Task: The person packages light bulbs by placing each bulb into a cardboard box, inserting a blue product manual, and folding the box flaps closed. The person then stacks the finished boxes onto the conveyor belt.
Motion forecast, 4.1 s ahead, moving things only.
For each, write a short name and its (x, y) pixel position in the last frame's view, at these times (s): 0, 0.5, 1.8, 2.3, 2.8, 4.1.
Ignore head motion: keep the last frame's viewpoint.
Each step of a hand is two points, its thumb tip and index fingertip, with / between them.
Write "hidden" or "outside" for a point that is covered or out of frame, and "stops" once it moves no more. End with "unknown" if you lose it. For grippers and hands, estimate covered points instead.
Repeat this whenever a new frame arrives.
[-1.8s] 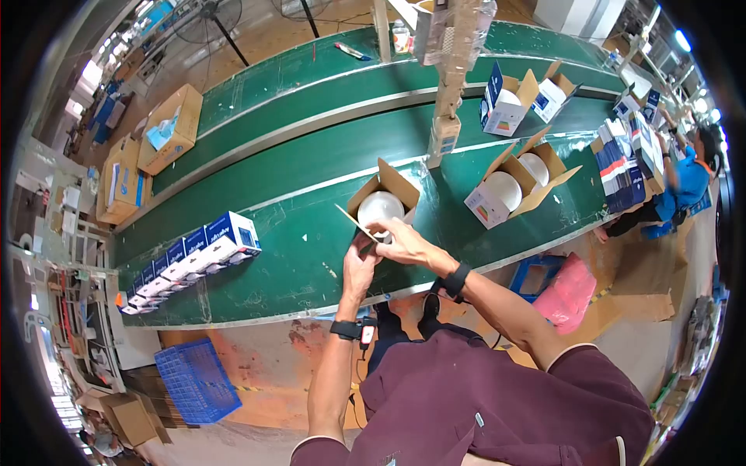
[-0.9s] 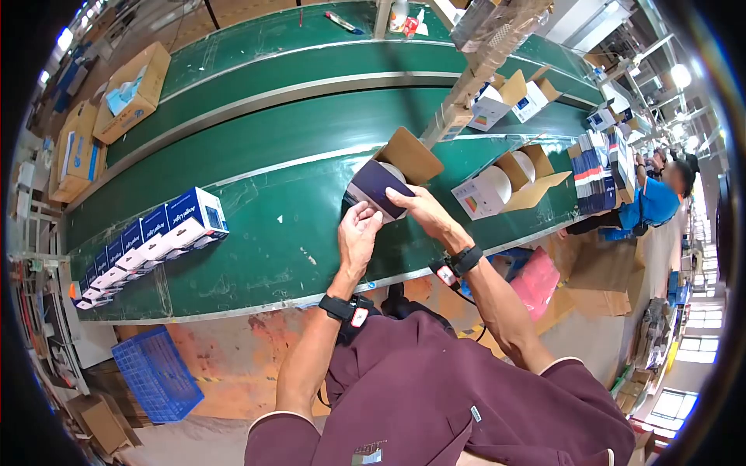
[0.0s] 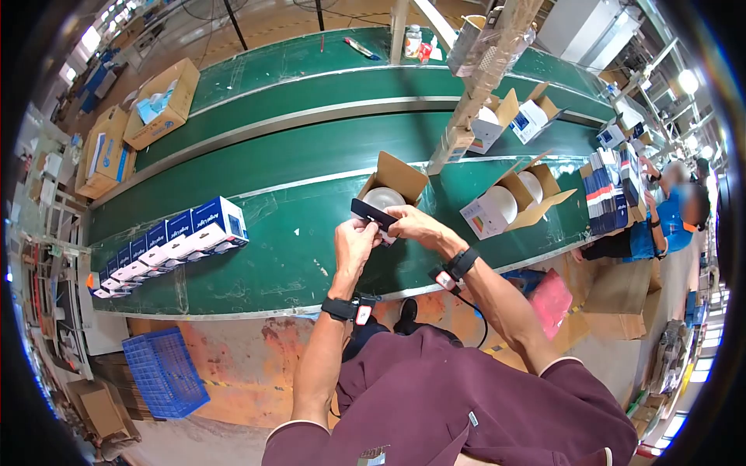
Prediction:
blue and white light bulb box: (385, 204) (375, 199) (381, 207) (395, 216) (394, 217) (401, 229)
left hand: (374, 222)/(376, 225) (357, 230)/(359, 231) (334, 198)/(295, 157) (395, 242)/(396, 214) (386, 253)/(391, 225) (388, 267)/(406, 247)
right hand: (388, 233)/(379, 229) (378, 220)/(377, 201) (378, 226)/(380, 209) (394, 248)/(395, 225) (393, 250)/(397, 233) (409, 220)/(410, 203)

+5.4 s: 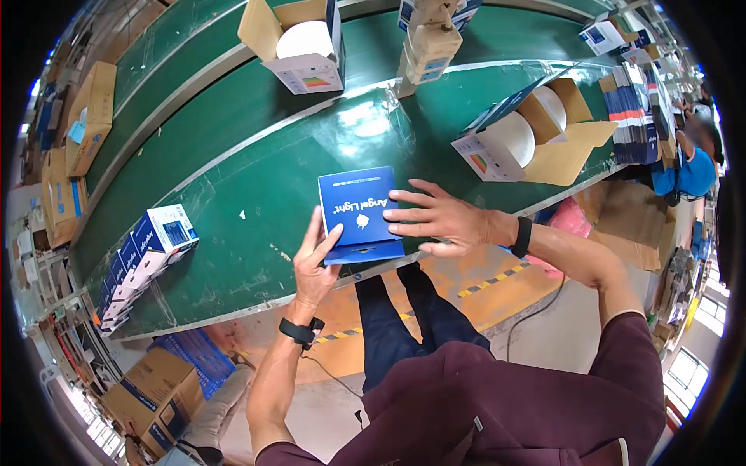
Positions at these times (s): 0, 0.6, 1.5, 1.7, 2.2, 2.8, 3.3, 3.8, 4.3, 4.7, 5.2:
blue and white light bulb box: (360, 214) (361, 201) (243, 222) (212, 207) (190, 212) stops
blue and white light bulb box: (303, 49) (303, 49) (303, 49) (303, 49) (266, 69) (300, 159) (372, 302) (351, 260) (349, 251) (340, 244) (354, 243)
left hand: (345, 250)/(344, 225) (344, 227)/(326, 210) (247, 197)/(229, 182) (228, 190)/(198, 170) (191, 194)/(162, 177) (269, 209)/(251, 181) (292, 292)/(263, 266) (290, 231)/(279, 192) (329, 219)/(348, 226) (340, 229)/(346, 224) (339, 221)/(350, 214)
right hand: (416, 251)/(389, 227) (376, 210)/(391, 177) (249, 221)/(250, 192) (242, 175)/(251, 175) (209, 103)/(211, 70) (341, 187)/(327, 179) (436, 270)/(410, 259) (382, 242)/(379, 219) (357, 243)/(372, 204) (355, 247)/(366, 199) (368, 246)/(382, 190)

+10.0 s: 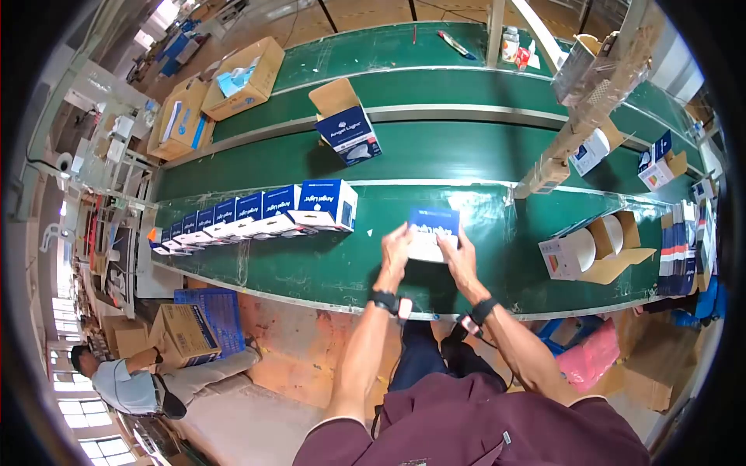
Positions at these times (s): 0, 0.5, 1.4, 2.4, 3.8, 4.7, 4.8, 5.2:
blue and white light bulb box: (432, 234) (356, 202) stops
blue and white light bulb box: (346, 128) (339, 128) (468, 257) (468, 265) (463, 259) (470, 257) (473, 250) (471, 245)
left hand: (412, 231)/(408, 223) (337, 126)/(327, 119) (441, 289)/(429, 263) (480, 274)/(478, 277) (475, 259)/(480, 265) (463, 288)/(478, 241) (460, 288)/(467, 239) (463, 285)/(460, 255)
right hand: (438, 238)/(451, 218) (358, 198)/(381, 185) (496, 237)/(496, 227) (486, 291)/(498, 268) (475, 269)/(478, 261) (482, 267)/(484, 264) (481, 273)/(495, 251) (477, 283)/(470, 256)

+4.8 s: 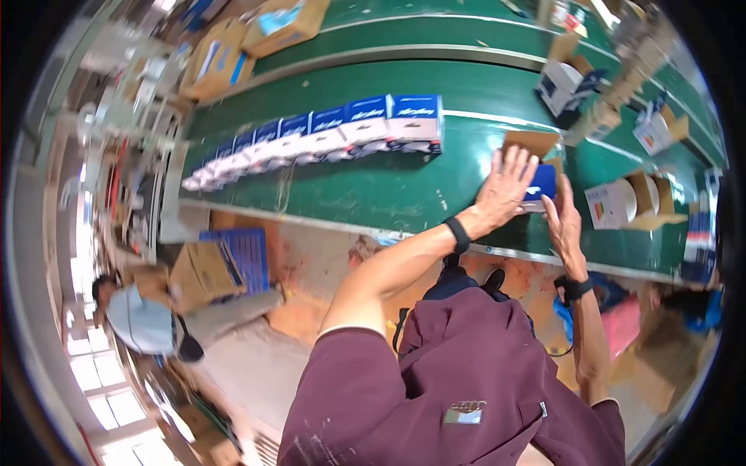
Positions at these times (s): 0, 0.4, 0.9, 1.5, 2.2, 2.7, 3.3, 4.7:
blue and white light bulb box: (533, 178) (529, 176) (527, 175) (529, 171) (527, 166) (518, 157) (513, 175) (509, 190)
left hand: (522, 212)/(535, 159) (523, 212)/(523, 179) (516, 205)/(512, 201) (518, 206)/(516, 201) (509, 194)/(507, 193) (513, 184)/(510, 181) (510, 204)/(521, 185) (496, 205)/(504, 186)
right hand: (544, 197)/(556, 178) (535, 212)/(532, 181) (537, 215)/(537, 200) (415, 371)/(378, 319) outside (567, 185)/(569, 169) (527, 169)/(533, 152) (540, 214)/(523, 200)

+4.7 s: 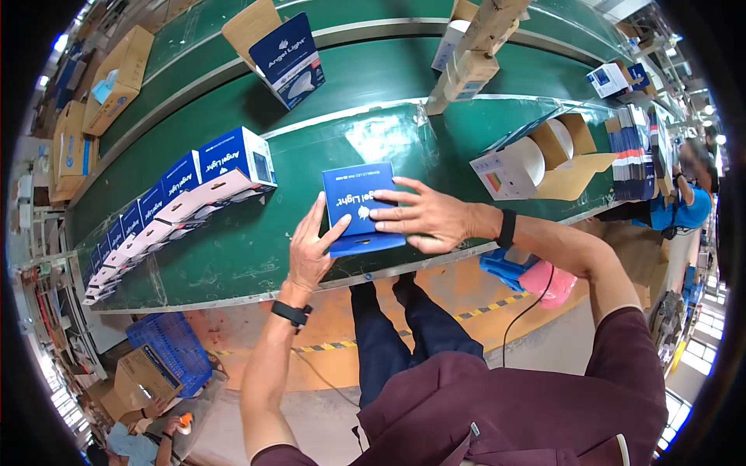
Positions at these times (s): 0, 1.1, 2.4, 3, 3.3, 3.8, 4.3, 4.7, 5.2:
blue and white light bulb box: (362, 209) (361, 191) (276, 151) stops
blue and white light bulb box: (283, 61) (283, 61) (320, 79) (524, 151) (534, 153) stops
blue and white light bulb box: (455, 42) (455, 42) (455, 42) (455, 42) (455, 42) (396, 69) (422, 175) (433, 219) (412, 221)
left hand: (349, 240)/(349, 215) (334, 196)/(329, 189) (310, 104)/(303, 96) (546, 212)/(550, 187) (399, 67)/(360, 62) (371, 98)/(351, 93) (392, 229)/(353, 189) (387, 146)/(385, 123) (392, 232)/(389, 223)
right hand: (407, 235)/(377, 226) (381, 183)/(394, 158) (466, 190)/(473, 187) (517, 221)/(510, 215) (503, 215)/(500, 205) (447, 216)/(463, 179) (400, 226)/(399, 197) (481, 265)/(500, 196) (423, 277)/(415, 241)

